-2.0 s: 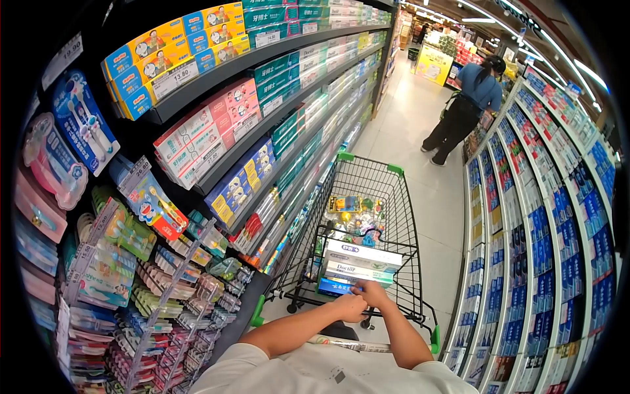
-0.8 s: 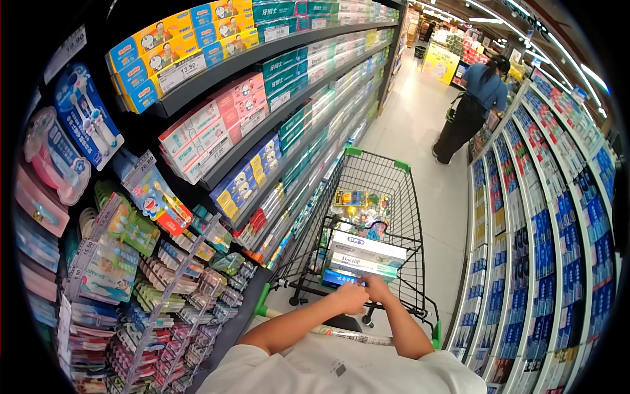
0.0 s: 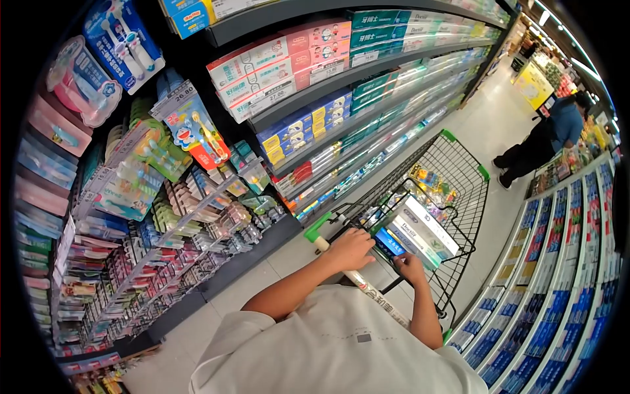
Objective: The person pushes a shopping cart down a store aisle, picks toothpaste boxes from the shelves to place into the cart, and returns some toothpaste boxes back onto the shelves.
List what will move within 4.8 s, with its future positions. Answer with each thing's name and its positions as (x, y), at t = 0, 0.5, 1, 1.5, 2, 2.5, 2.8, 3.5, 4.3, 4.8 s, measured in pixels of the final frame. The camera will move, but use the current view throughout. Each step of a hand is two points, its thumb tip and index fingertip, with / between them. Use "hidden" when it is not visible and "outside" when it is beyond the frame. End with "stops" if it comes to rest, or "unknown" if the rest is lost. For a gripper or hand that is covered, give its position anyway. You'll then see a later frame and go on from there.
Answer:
black wire shopping cart with green corners: (413, 227) (431, 215) (429, 210) (413, 207) (403, 211) (409, 212) (409, 210) (399, 205) (414, 204) (422, 208)
left hand: (372, 260)/(370, 246) (395, 240)/(391, 228) (392, 232)/(387, 223) (379, 227)/(373, 217) (366, 242)/(366, 228) (365, 241)/(363, 230) (366, 238)/(365, 229) (357, 233)/(359, 226) (372, 231)/(372, 224) (367, 235)/(366, 230)
right hand: (395, 259)/(399, 261) (407, 243)/(409, 245) (407, 238)/(409, 240) (388, 218)/(391, 226) (375, 226)/(377, 235) (378, 227)/(379, 233) (374, 226)/(376, 226) (366, 219)/(366, 222) (381, 221)/(381, 222) (375, 226)/(376, 229)

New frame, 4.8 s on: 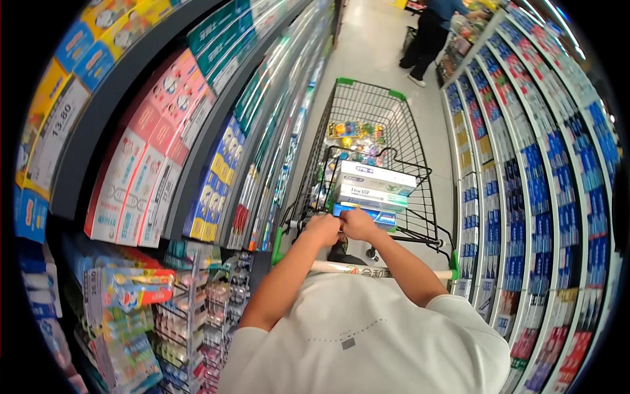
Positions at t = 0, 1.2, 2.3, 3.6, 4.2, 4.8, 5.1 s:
black wire shopping cart with green corners: (369, 177) (372, 190) (387, 244) (349, 308) (357, 297) (360, 289) (361, 295)
left hand: (338, 236)/(334, 232) (336, 251)/(325, 242) (354, 307)/(343, 302) (354, 358)/(355, 352) (362, 348)/(363, 343) (369, 343)/(369, 337) (369, 349)/(368, 343)
right hand: (339, 222)/(342, 223) (377, 236)/(381, 238) (394, 289)/(395, 286) (376, 353)/(387, 351) (387, 340)/(395, 340) (395, 333)/(400, 332) (395, 337)/(400, 336)

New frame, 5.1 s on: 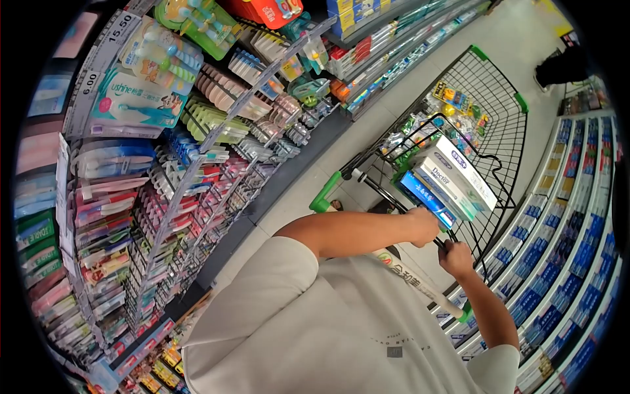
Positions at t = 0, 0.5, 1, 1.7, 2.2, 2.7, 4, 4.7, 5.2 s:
black wire shopping cart with green corners: (445, 175) (439, 186) (443, 187) (453, 184) (453, 183) (454, 181) (455, 175) stops
left hand: (418, 240)/(419, 234) (405, 254)/(409, 248) (407, 259)/(406, 250) (409, 257)/(407, 247) (410, 258)/(407, 246) (412, 255)/(409, 243) stops
right hand: (442, 249)/(447, 252) (432, 263)/(436, 265) (426, 267)/(431, 268) (428, 267)/(433, 268) (428, 267)/(433, 265) (430, 263)/(435, 262) (432, 258)/(438, 258) stops

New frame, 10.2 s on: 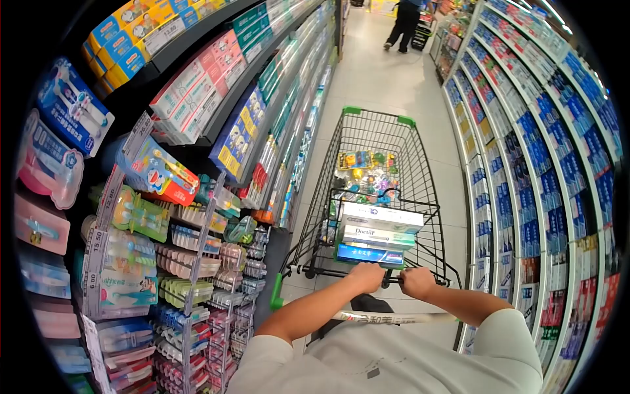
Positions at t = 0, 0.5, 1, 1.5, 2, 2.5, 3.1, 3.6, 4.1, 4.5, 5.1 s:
black wire shopping cart with green corners: (374, 215) (380, 190) (383, 146) (381, 104) (381, 75) (381, 57) (379, 41) (381, 32) (385, 25) (389, 22) (396, 22)
left hand: (378, 286)/(373, 281) (385, 259)/(381, 255) (389, 202)/(386, 200) (383, 138)/(383, 141) (390, 97)/(390, 100) (384, 74)/(385, 76) (381, 53)/(381, 54) (381, 42)/(380, 43) (380, 33)/(382, 34) (379, 28)/(380, 28) (379, 25)/(380, 25)
right hand: (401, 282)/(405, 280) (410, 253)/(412, 253) (414, 198)/(415, 201) (409, 139)/(410, 142) (409, 103)/(410, 105) (402, 75)/(403, 78) (396, 54)/(397, 56) (394, 44)/(395, 46) (392, 34)/(393, 36) (388, 30)/(391, 32) (385, 27)/(387, 29)

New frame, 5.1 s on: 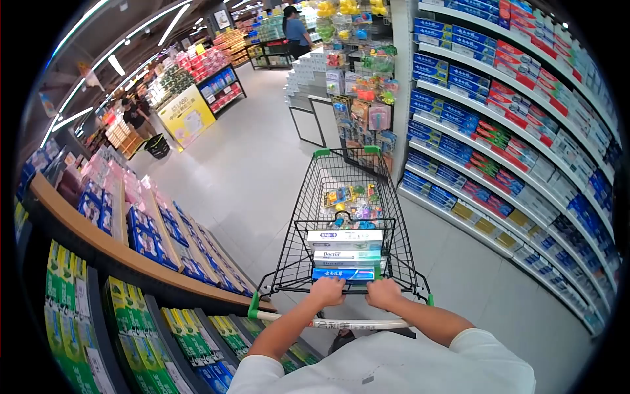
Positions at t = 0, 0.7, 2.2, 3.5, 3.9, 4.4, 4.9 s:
black wire shopping cart with green corners: (346, 236) (385, 240) (468, 270) (474, 235) (484, 232) (507, 235) (517, 238)
left hand: (342, 297)/(337, 287) (361, 295)/(363, 286) (432, 307)/(438, 303) (441, 219)/(434, 216) (453, 213)/(446, 210) (472, 212)/(465, 209) (484, 212)/(477, 207)
right hand: (368, 298)/(373, 292) (385, 306)/(392, 302) (433, 329)/(439, 333) (441, 272)/(441, 277) (450, 268)/(451, 274) (468, 257)/(467, 267) (479, 255)/(478, 265)

